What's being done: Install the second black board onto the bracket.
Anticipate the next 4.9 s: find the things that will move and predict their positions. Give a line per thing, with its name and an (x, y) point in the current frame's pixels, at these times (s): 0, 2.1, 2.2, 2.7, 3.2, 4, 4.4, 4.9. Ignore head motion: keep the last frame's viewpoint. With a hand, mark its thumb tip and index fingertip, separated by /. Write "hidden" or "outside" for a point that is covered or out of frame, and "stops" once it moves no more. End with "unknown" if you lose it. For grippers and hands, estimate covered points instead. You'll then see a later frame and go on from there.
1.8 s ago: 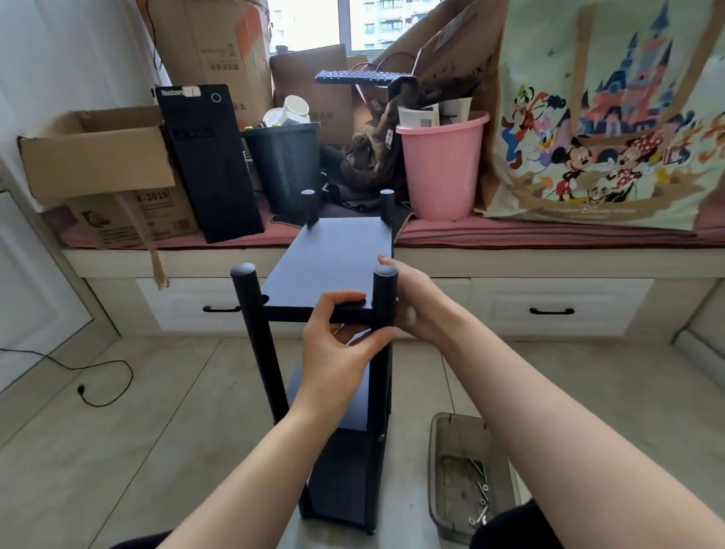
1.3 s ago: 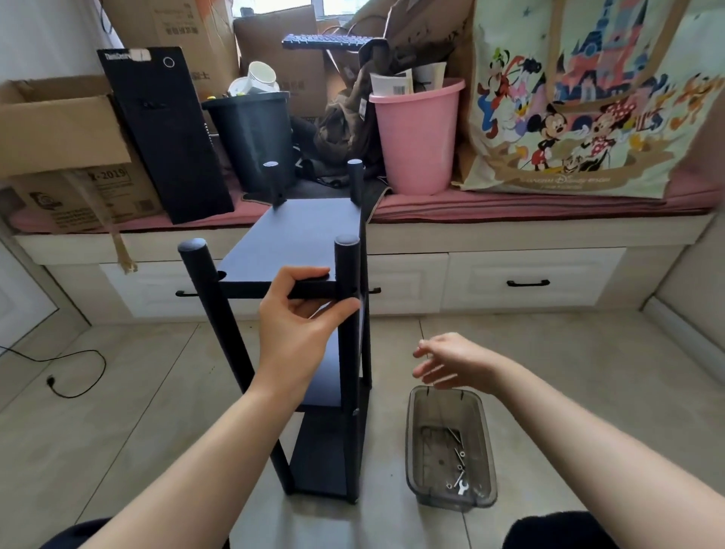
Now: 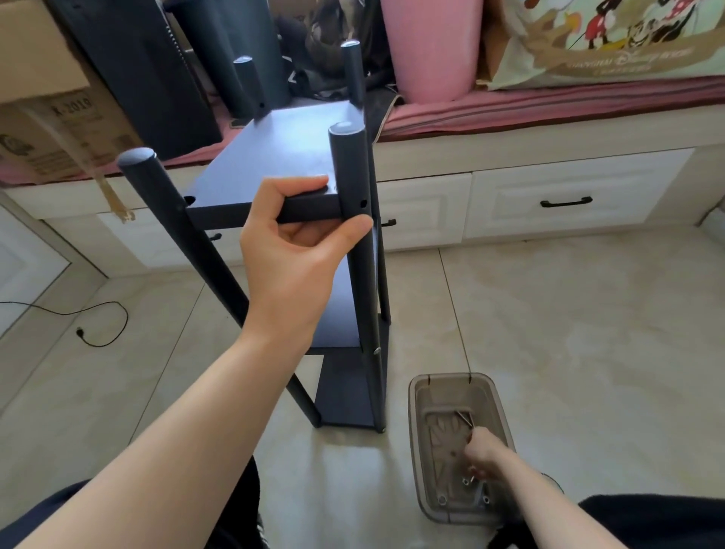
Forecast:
black tubular shelf rack: (338, 311) (314, 325) (319, 328) (314, 320) (317, 322) stops
black shelf board: (283, 158) (262, 147) stops
silver bolt: hidden hidden hidden (382, 231) (376, 202) (374, 210) (371, 206) (370, 205)
left hand: (368, 225)/(328, 189) (316, 176)/(320, 181) (322, 176)/(321, 184) (317, 195)/(345, 198) (317, 192)/(347, 194) (322, 193)/(343, 192) (321, 184)/(347, 184) (328, 197)/(341, 175)
right hand: (475, 451)/(470, 454) (428, 372)/(427, 372) (419, 354)/(413, 361) (399, 219)/(401, 225) (398, 217)/(399, 209) (392, 228)/(396, 222) (382, 223)/(386, 218) (375, 214)/(380, 208)

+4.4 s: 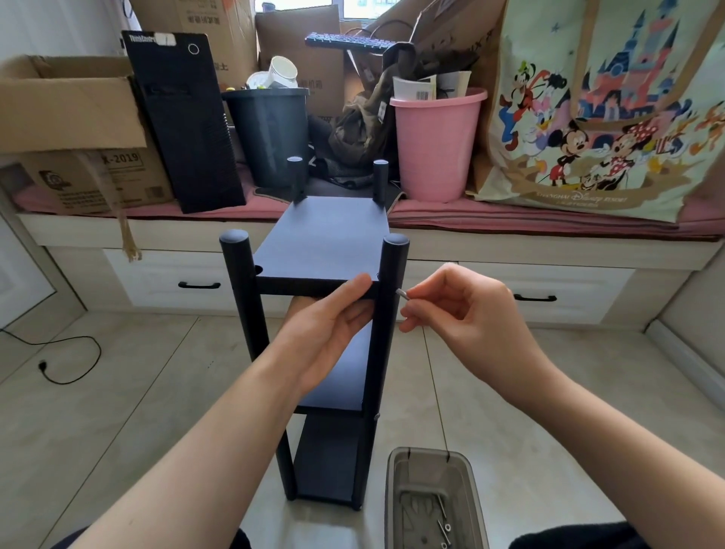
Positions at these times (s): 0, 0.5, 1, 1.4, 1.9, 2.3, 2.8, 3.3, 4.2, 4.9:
black shelf board: (324, 240) (325, 239) (326, 237) (327, 238) (327, 238) (323, 237) (327, 232) (321, 232) (318, 223) (322, 228)
silver bolt: (402, 294) (400, 293) (402, 290) (394, 292) (399, 291) (395, 292) (384, 294) hidden hidden hidden
left hand: (367, 273)/(377, 270) (371, 283)/(376, 265) (372, 281)/(377, 266) (371, 285)/(374, 264) (373, 281)/(380, 263) (368, 285)/(375, 262) (350, 276)/(324, 261) (390, 291)/(381, 258) (387, 290)/(380, 262) (382, 295)/(371, 266)
right hand: (408, 307)/(415, 305) (403, 299)/(409, 296) (400, 297)/(410, 293) (395, 291)/(411, 295) (406, 291)/(409, 293) (393, 298)/(373, 243) (387, 295)/(367, 259) (397, 276)/(369, 254) (361, 255)/(350, 258) (407, 272)/(389, 284)

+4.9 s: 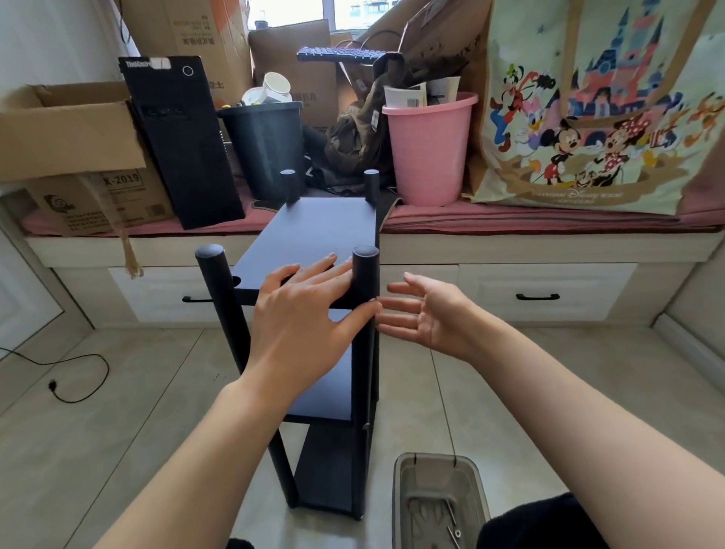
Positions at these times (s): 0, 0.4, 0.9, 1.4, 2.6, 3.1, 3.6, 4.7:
black tubular shelf rack: (328, 396) (332, 388) (347, 376) (350, 371) (342, 386) (299, 383) (179, 362) (219, 406)
black shelf board: (312, 240) (318, 246) (327, 253) (330, 250) (322, 245) (262, 235) (89, 252) (118, 467)
left hand: (374, 304)/(362, 275) (376, 300)/(369, 270) (375, 298)/(369, 280) (375, 300)/(369, 276) (387, 296)/(377, 266) (335, 277)/(336, 256) (142, 266)/(144, 272) (127, 527)/(129, 512)
right hand: (401, 278)/(385, 291) (431, 418)/(429, 424) (450, 530)/(444, 529) (449, 533)/(440, 530) (407, 367)/(407, 372) (337, 347)/(334, 349) (217, 325)/(215, 337) (217, 454)/(222, 456)

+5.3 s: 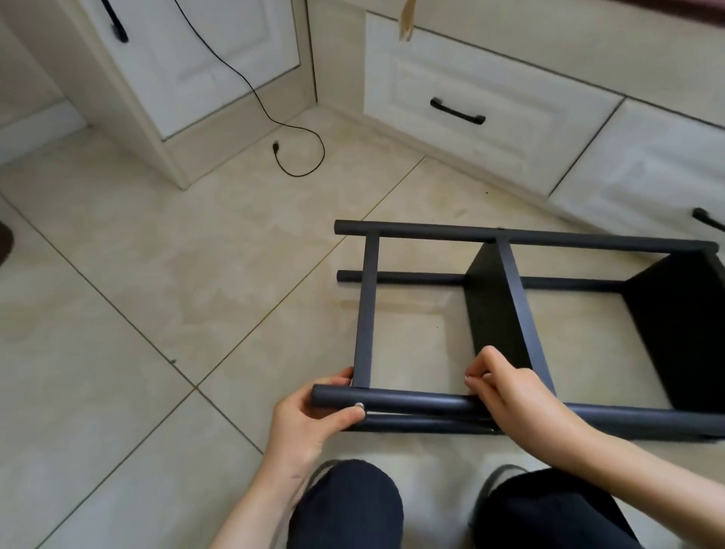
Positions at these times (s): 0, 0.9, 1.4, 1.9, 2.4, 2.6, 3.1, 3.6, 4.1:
black tubular shelf rack: (504, 317) (505, 336) (493, 351) (493, 355) (493, 311) stops
silver bolt: (359, 405) (360, 409) (355, 421) stops
small metal nut: hidden hidden hidden hidden (383, 353) (369, 379) hidden hidden hidden
left hand: (369, 427)/(351, 391) (369, 413)/(385, 342) (361, 426)/(358, 363) (366, 424)/(386, 357) (366, 420)/(380, 327) (366, 420)/(378, 333) (365, 421)/(377, 342) stops
right hand: (468, 375)/(477, 384) (389, 218)/(395, 224) (373, 214)/(382, 208) (377, 215)/(382, 216) (387, 352)/(381, 347) (373, 377)/(367, 375) (359, 394)/(356, 395) (355, 395)/(357, 399) (352, 400)/(358, 405)

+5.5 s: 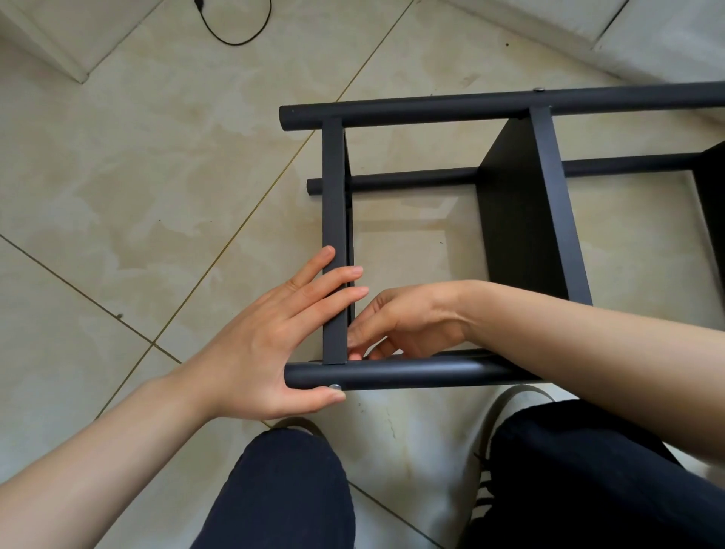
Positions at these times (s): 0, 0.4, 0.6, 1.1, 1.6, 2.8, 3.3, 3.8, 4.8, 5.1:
right hand: (343, 349)/(345, 360) (336, 352)/(335, 361) (342, 352)/(345, 360) (344, 351)/(346, 360) (337, 355)/(329, 362) (342, 355)/(348, 363) (334, 355)/(342, 365) (334, 356)/(337, 367) (339, 349)/(332, 356) (344, 352)/(339, 357)

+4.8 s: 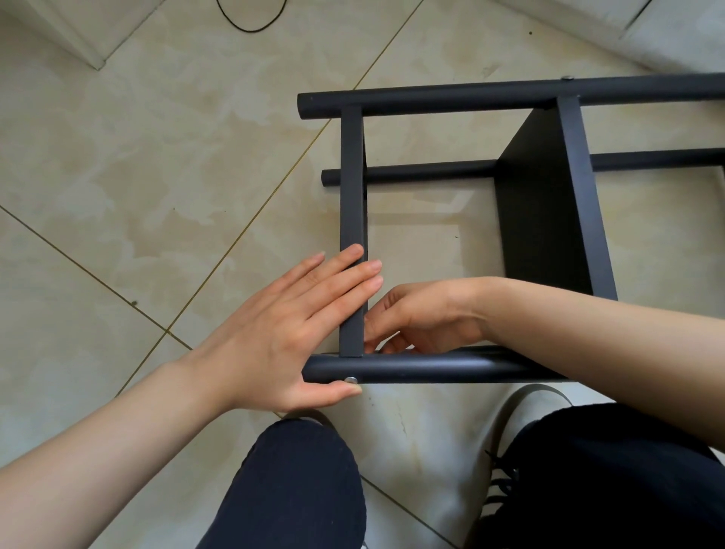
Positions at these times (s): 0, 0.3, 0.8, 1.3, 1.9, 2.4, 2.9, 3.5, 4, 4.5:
black tubular shelf rack: (555, 209) (555, 210) (560, 217) (583, 246) (660, 231) hidden hidden hidden hidden hidden
black shelf board: (353, 229) (353, 229) (353, 233) (357, 240) (365, 211) hidden hidden hidden hidden hidden
silver bolt: (351, 380) (350, 380) (351, 380) (354, 364) (358, 339) hidden hidden hidden hidden hidden
left hand: (363, 376)/(372, 270) (364, 376)/(371, 271) (364, 379)/(370, 277) (360, 373)/(352, 320) (357, 323)/(361, 273) unknown
right hand: (354, 342)/(345, 349) (358, 345)/(353, 350) (359, 342)/(360, 351) (405, 357)/(399, 351) (474, 341)/(464, 310) unknown

